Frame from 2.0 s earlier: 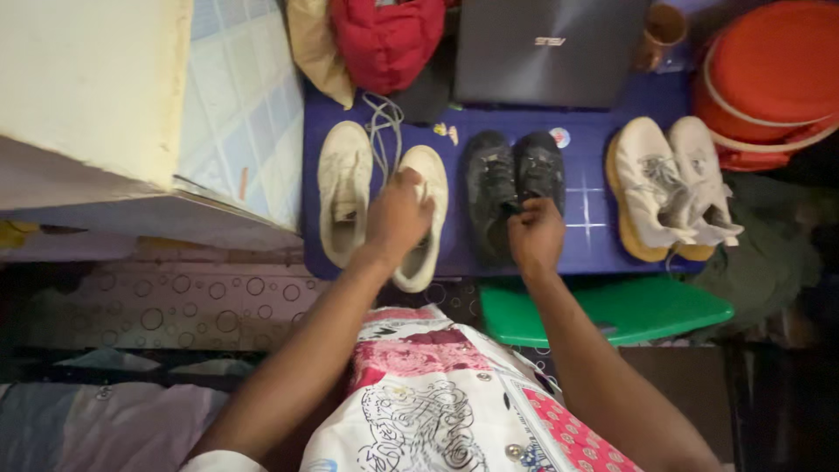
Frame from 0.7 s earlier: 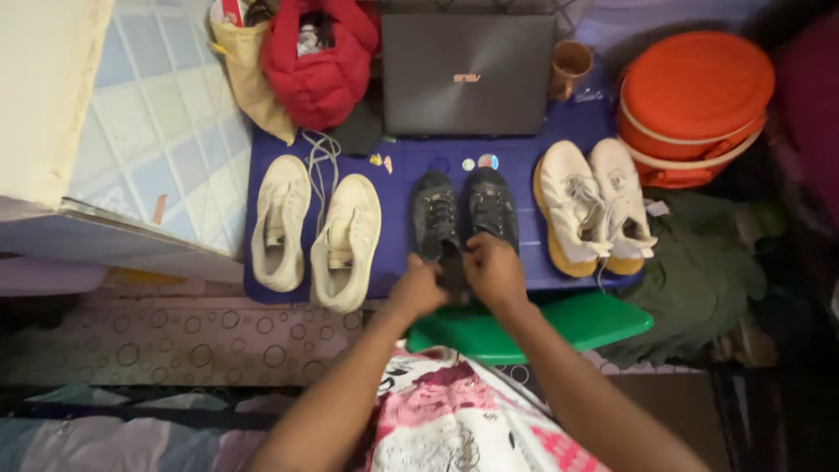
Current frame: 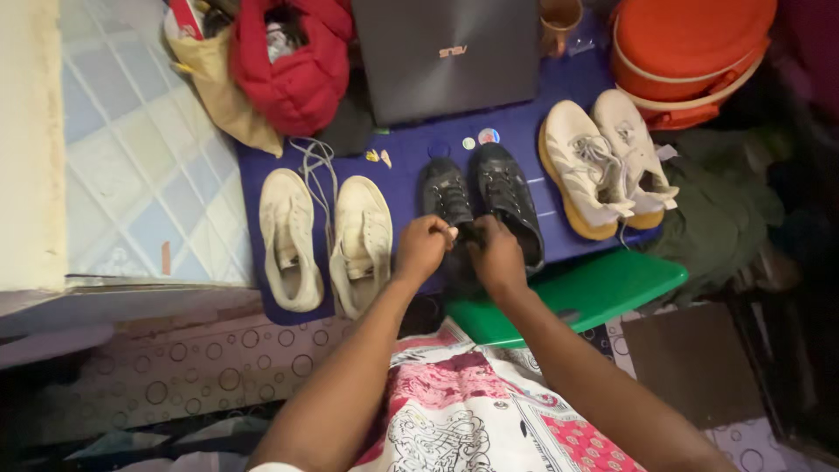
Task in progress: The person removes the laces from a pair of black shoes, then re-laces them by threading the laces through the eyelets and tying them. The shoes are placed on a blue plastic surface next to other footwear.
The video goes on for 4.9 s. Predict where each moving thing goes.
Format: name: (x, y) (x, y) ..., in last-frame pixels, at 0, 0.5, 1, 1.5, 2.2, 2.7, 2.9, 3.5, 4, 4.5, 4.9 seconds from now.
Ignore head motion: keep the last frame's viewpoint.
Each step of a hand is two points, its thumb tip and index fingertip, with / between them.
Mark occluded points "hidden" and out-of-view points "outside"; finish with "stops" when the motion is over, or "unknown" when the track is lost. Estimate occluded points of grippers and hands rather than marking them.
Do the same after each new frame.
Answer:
black sneaker: (454, 220) (433, 240) (448, 237) (449, 238) (442, 241) (442, 243) (445, 250) (448, 258) (449, 245) (455, 248) (449, 252)
black shoelace: (454, 212) (435, 229) (454, 231) (457, 234) (447, 234) (445, 233) (448, 242) (454, 238) (447, 232) (447, 232) (448, 222)
left hand: (454, 230)/(448, 239) (455, 258)/(447, 261) (443, 249)/(447, 253) (452, 247)/(452, 255) (445, 241)/(444, 245) (452, 240)/(448, 247) (447, 264)/(445, 245) (434, 230)/(434, 223) (466, 287)/(432, 271) (435, 274)/(426, 267) (437, 278)/(423, 264)
right hand: (472, 246)/(479, 226) (473, 241)/(473, 233) (464, 255)/(462, 243) (466, 250)/(467, 255) (467, 264)/(468, 270) (466, 259)/(454, 238) (464, 263)/(463, 254) (507, 218)/(501, 206) (474, 279)/(485, 247) (491, 270)/(492, 247) (452, 249)/(448, 236)

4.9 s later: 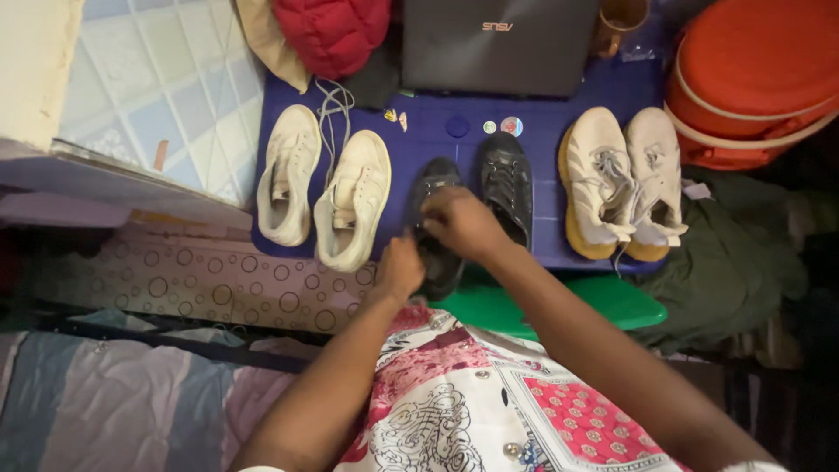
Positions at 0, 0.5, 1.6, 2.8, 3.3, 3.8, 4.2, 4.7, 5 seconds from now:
black shoelace: (437, 199) (439, 200) (448, 225) (449, 203) (448, 218) (448, 221) (437, 213) stops
cream laceless sneaker: (353, 199) (353, 199) (353, 199) (353, 199) (353, 199) (353, 199) (361, 209) (340, 192) (338, 190)
left hand: (417, 252)/(408, 235) (410, 250)/(402, 226) (448, 224)/(458, 218) (421, 156)/(412, 172) (447, 245)/(441, 229) (460, 231)/(458, 221) (374, 215)/(348, 185) (356, 190)/(338, 165) (360, 197)/(338, 170)
right hand: (428, 227)/(428, 213) (467, 200)/(461, 202) (449, 248)/(458, 237) (462, 254)/(473, 244) (456, 262)/(472, 244) (456, 259)/(472, 246) (457, 257)/(471, 246) stops

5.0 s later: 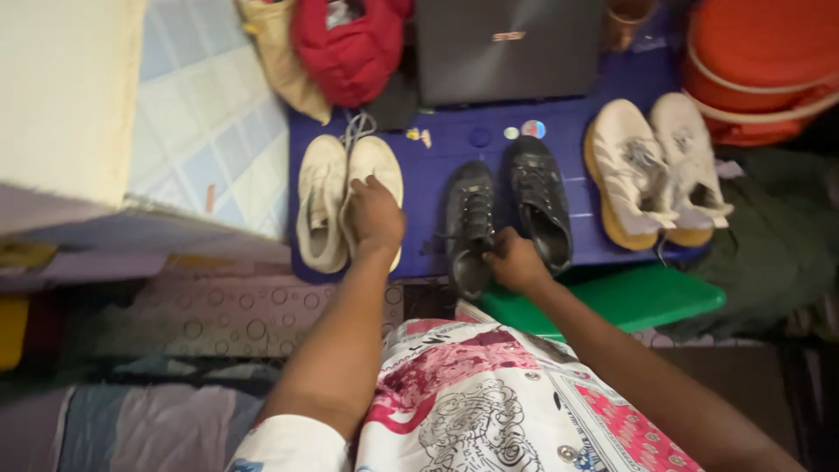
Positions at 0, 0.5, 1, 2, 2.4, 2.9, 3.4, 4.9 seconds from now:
left hand: (394, 209)/(371, 186) (405, 213)/(381, 194) (361, 220)/(327, 210) (349, 216)/(335, 209) (349, 220)/(329, 211) (470, 236)/(452, 214) (478, 248)/(472, 220) (477, 251)/(478, 231)
right hand: (487, 256)/(499, 246) (485, 249)/(495, 237) (488, 243)/(500, 227) (495, 247)/(507, 235) (491, 253)/(503, 243) (486, 252)/(502, 242) (487, 252)/(501, 245) (520, 204)/(516, 196)

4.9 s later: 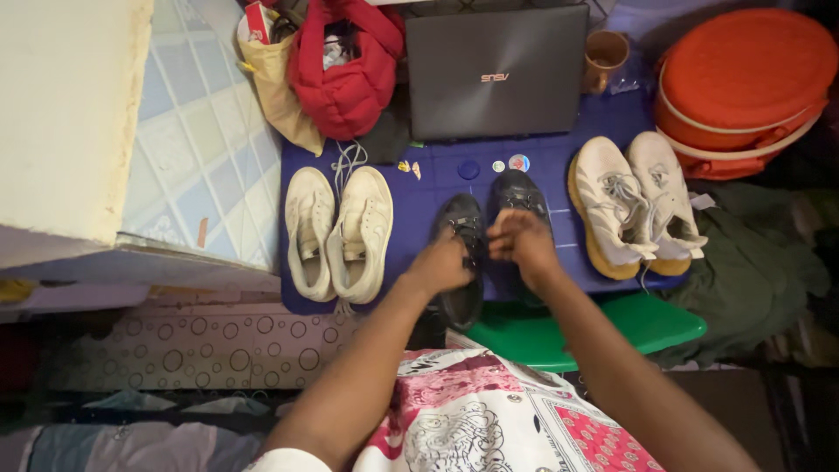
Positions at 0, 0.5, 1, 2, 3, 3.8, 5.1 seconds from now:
left hand: (468, 274)/(468, 254) (457, 251)/(459, 238) (469, 252)/(476, 242) (461, 247)/(459, 239) (455, 285)/(441, 259) (448, 270)/(440, 253) (436, 271)/(422, 257)
right hand: (508, 227)/(503, 220) (477, 276)/(487, 261) (484, 271)/(492, 256) (488, 276)/(495, 254) (464, 283)/(461, 247) (466, 266)/(470, 261) (508, 223)/(519, 238)

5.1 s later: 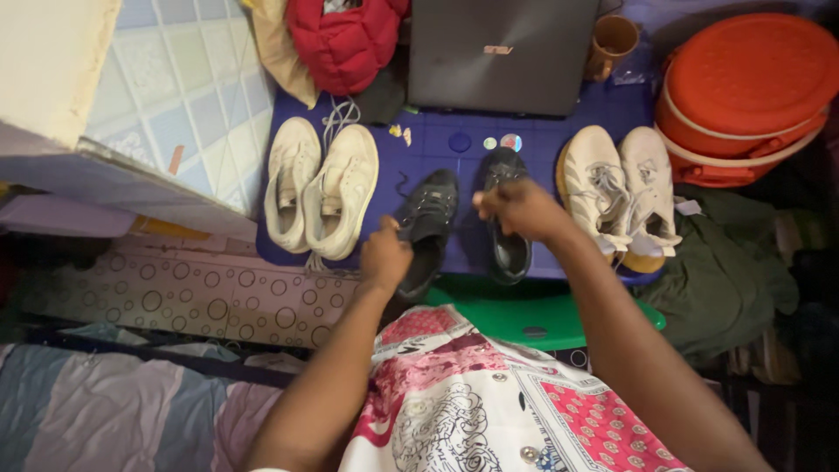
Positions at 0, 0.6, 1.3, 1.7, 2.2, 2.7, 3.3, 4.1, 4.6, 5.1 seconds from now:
black sneaker: (425, 233) (425, 234) (428, 237) (428, 235) (424, 235) (431, 230) (439, 238) (423, 246) (436, 199) (451, 210)
black shoelace: (437, 202) (434, 208) (430, 209) (426, 214) (406, 192) (436, 216) (458, 222) (421, 205) (425, 141) (463, 126)
left hand: (406, 242)/(394, 226) (415, 236)/(407, 222) (431, 229)/(428, 228) (414, 212)/(417, 222) (377, 135)/(373, 128) (423, 240)/(415, 222) (445, 235)/(451, 220) (423, 226)/(416, 219) (429, 183)/(426, 195) (439, 118)/(444, 127)
right hand: (480, 201)/(490, 218) (428, 254)/(431, 222) (451, 254)/(450, 230) (451, 261)/(446, 230) (446, 262)/(445, 225) (443, 259)/(459, 238) (434, 276)/(461, 253) (454, 252)/(446, 233) (481, 236)/(480, 199) (498, 239)/(497, 201)

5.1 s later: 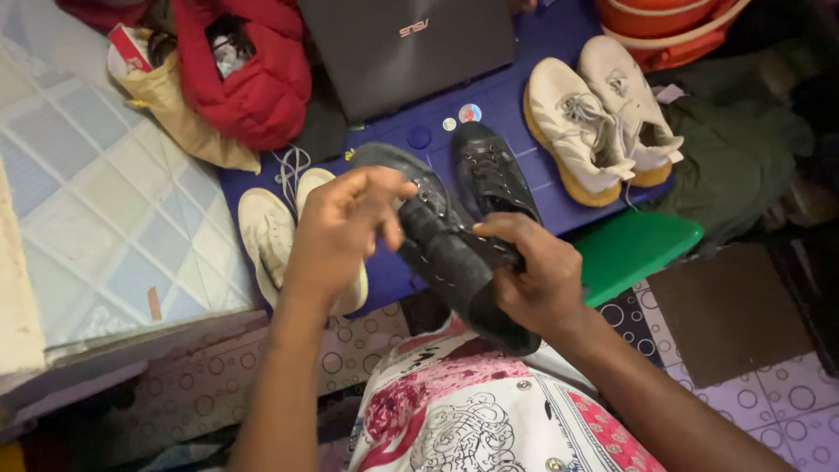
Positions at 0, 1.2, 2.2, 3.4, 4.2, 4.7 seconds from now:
black sneaker: (446, 246) (452, 230) (420, 255) (416, 238) (416, 241) (421, 243)
black shoelace: (426, 205) (385, 162) (412, 197) (409, 183) (401, 210) (408, 212)
left hand: (395, 180)/(403, 176) (343, 146)/(332, 133) (401, 264)/(403, 233) (398, 258)/(383, 229) (402, 260)/(391, 235) (407, 249)/(398, 223)
right hand: (503, 253)/(487, 223) (471, 220)/(467, 195) (427, 270)/(430, 229) (481, 186)/(504, 188) (404, 229)/(399, 224) (417, 232)/(420, 219)

